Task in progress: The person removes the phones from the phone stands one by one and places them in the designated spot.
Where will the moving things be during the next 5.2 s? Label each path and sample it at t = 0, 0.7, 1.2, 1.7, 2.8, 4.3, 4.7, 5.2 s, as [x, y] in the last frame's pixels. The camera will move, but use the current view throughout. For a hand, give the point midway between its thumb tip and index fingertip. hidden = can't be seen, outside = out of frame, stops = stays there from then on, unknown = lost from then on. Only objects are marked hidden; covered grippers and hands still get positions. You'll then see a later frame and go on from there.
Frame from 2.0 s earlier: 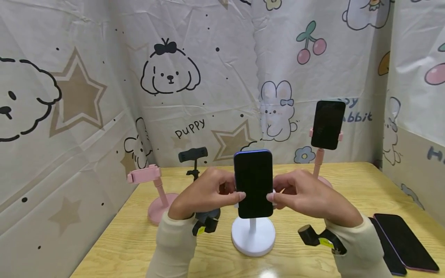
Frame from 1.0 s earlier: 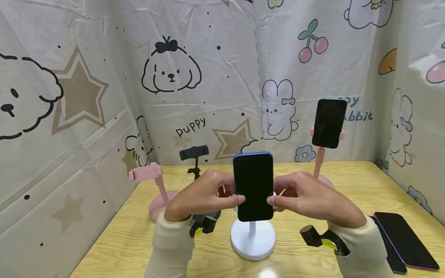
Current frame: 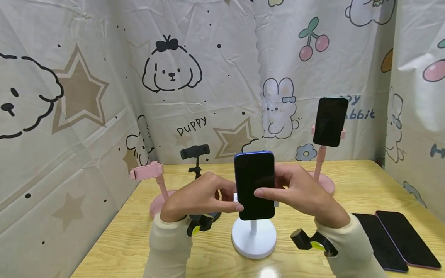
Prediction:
phone with dark blue edges: [255, 185] [255, 186] [255, 186] [256, 187] [260, 188] [260, 191] [257, 192] [256, 195]
white phone stand: [254, 225] [253, 226] [253, 226] [254, 226] [251, 226] [250, 232] [250, 234] [252, 236]
right hand: [251, 185] [244, 185] [241, 184] [242, 186] [245, 184] [250, 186] [246, 184] [244, 190]

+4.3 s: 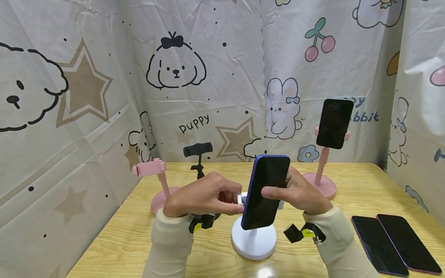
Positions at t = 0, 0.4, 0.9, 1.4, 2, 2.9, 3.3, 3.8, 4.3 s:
phone with dark blue edges: [265, 191] [262, 192] [261, 194] [269, 189] [288, 176] [298, 168] [295, 171] [293, 175] [299, 187]
white phone stand: [254, 232] [254, 233] [256, 235] [255, 230] [254, 219] [246, 217] [239, 215] [231, 215] [229, 215]
left hand: [232, 206] [237, 206] [242, 207] [237, 206] [232, 203] [222, 201] [215, 200] [205, 200] [205, 200]
right hand: [254, 185] [250, 184] [249, 189] [257, 183] [276, 169] [286, 156] [281, 162] [286, 173] [288, 184]

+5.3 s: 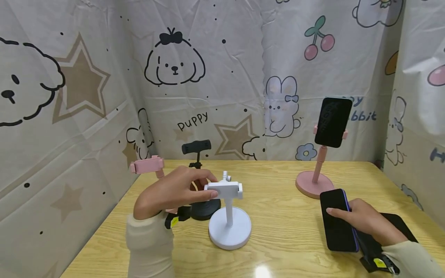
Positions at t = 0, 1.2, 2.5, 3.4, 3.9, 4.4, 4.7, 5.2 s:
phone with dark blue edges: [339, 220] [338, 233] [341, 239] [347, 242] [352, 243] stops
left hand: [214, 190] [213, 189] [214, 190] [214, 190] [215, 190] [217, 172] [246, 184] [311, 178]
right hand: [322, 210] [331, 220] [326, 227] [325, 233] [331, 234] [328, 229] [318, 206] [323, 164]

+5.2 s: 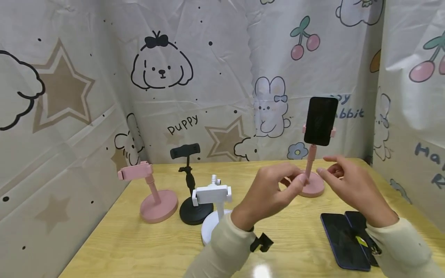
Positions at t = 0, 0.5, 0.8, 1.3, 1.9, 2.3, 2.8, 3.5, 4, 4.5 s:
phone with light teal edges: [321, 121] [321, 121] [321, 121] [321, 121] [321, 122] [316, 123] [305, 127] [294, 138] [287, 147] [281, 154]
pink phone stand: [311, 158] [311, 158] [311, 158] [311, 158] [311, 158] [307, 160] [297, 165] [285, 179] [280, 192] [274, 202]
left hand: [298, 178] [294, 132] [289, 122] [294, 120] [296, 120] [292, 121] [286, 129] [275, 141] [269, 152] [264, 160]
right hand: [311, 163] [322, 143] [325, 136] [325, 131] [323, 132] [320, 132] [310, 134] [296, 146] [291, 157] [287, 164]

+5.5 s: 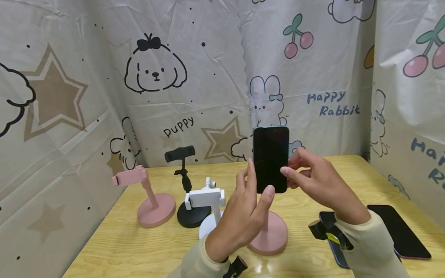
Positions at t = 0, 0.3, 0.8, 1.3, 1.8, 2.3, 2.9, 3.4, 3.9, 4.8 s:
pink phone stand: [266, 216] [267, 216] [265, 206] stops
right hand: [278, 169] [278, 168] [276, 164] [272, 159] [267, 154] [266, 154] [266, 153] [267, 154] [269, 155] [271, 154]

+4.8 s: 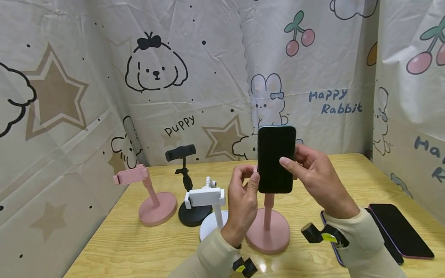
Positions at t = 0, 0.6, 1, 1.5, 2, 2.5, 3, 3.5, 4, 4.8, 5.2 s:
phone with light teal edges: [276, 160] [273, 159] [276, 158] [278, 159] [280, 159] [278, 160] [273, 165] [288, 153] [312, 145] [311, 155] [313, 182]
right hand: [272, 153] [271, 154] [273, 154] [274, 151] [276, 153] [275, 153] [269, 160] [284, 149] [308, 140] [314, 155] [306, 177]

